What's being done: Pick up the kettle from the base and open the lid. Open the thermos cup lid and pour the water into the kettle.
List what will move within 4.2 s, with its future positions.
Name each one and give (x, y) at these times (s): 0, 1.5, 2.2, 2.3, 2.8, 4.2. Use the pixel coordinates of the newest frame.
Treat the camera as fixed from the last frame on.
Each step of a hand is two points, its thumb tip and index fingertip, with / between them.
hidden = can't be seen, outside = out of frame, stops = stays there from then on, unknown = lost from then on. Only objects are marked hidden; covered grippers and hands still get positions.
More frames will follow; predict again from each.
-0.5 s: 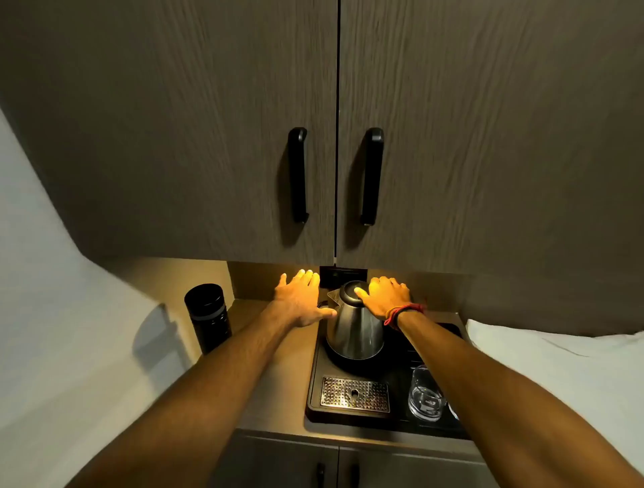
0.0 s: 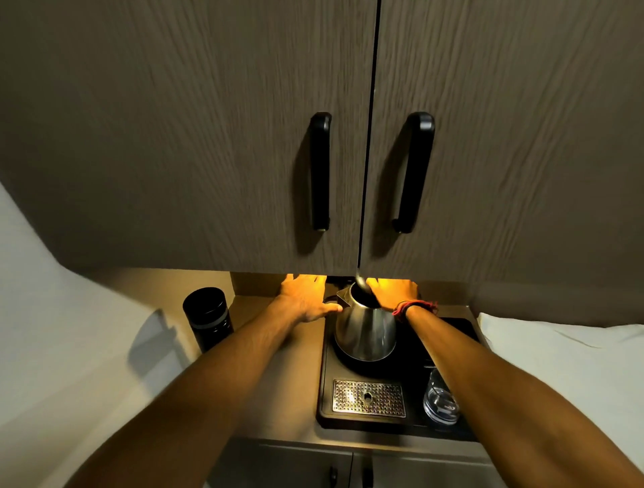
stainless steel electric kettle: (365, 326) (276, 342) stops
black thermos bottle: (211, 327) (211, 327) (211, 327) (211, 327) (211, 327) (207, 347)
round black thermos cap: (205, 304) (208, 303) (277, 371) (285, 393) (281, 403) (281, 403)
left hand: (341, 307)/(318, 283) (221, 319)/(216, 288) (297, 379)/(274, 348) (300, 410)/(278, 376) (269, 327)/(229, 306) (244, 343)/(224, 311)
right hand: (385, 294)/(393, 302) (299, 296)/(300, 302) (298, 295)/(310, 278) (297, 295)/(311, 279) (296, 295)/(309, 276) (297, 293)/(310, 272)

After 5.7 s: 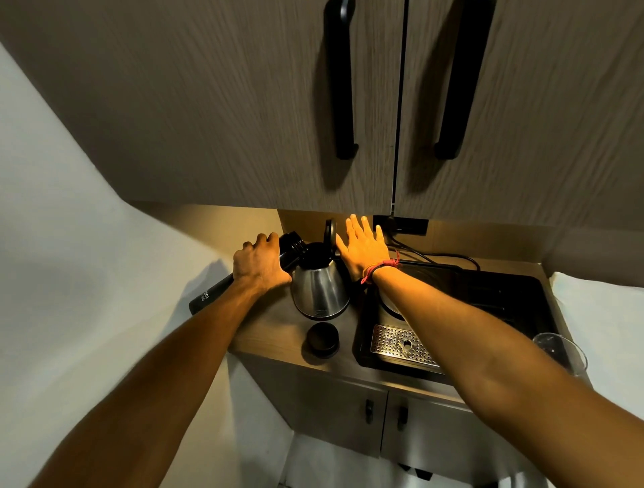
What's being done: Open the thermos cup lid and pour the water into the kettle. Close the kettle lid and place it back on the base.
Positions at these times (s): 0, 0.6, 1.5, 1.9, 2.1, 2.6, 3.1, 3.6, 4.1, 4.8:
stainless steel electric kettle: (319, 284) (319, 284) (318, 285) (319, 284) (313, 282) (313, 282) (313, 282) (313, 282) (325, 274) (410, 270)
black thermos bottle: (249, 274) (263, 291) (255, 285) stops
round black thermos cap: (322, 338) (322, 338) (322, 338) (322, 338) (322, 338) (293, 311) (238, 248) stops
left hand: (290, 274)/(270, 244) (279, 280)/(249, 260) (314, 258)/(304, 236) (315, 260)/(302, 240) (314, 291)/(303, 261) (265, 352)/(263, 344) (245, 315)/(236, 309) (317, 279)/(304, 255) (343, 278)/(313, 235) (435, 276)/(409, 222)
right hand: (338, 238)/(351, 219) (333, 237)/(339, 225) (322, 253)/(327, 238) (323, 255)/(329, 240) (313, 291)/(318, 279) (285, 328)/(287, 293) (229, 269)/(230, 232) (325, 261)/(336, 248) (356, 255)/(356, 236) (456, 257)/(450, 240)

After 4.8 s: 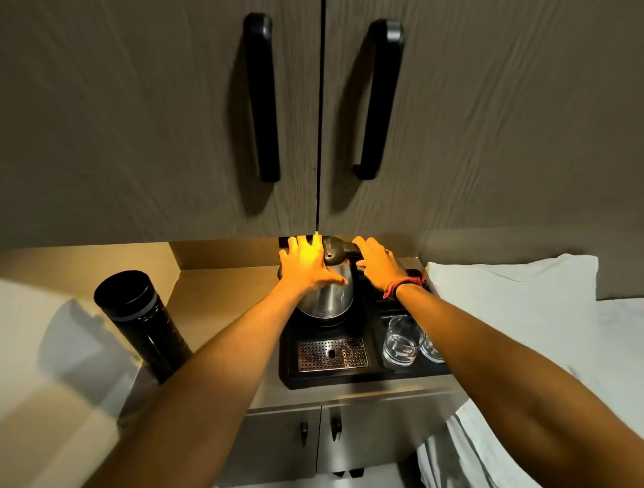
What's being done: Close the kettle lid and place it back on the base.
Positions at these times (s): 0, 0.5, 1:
right hand: (362, 263)/(355, 248) (374, 268)/(359, 248) (372, 263)/(371, 239)

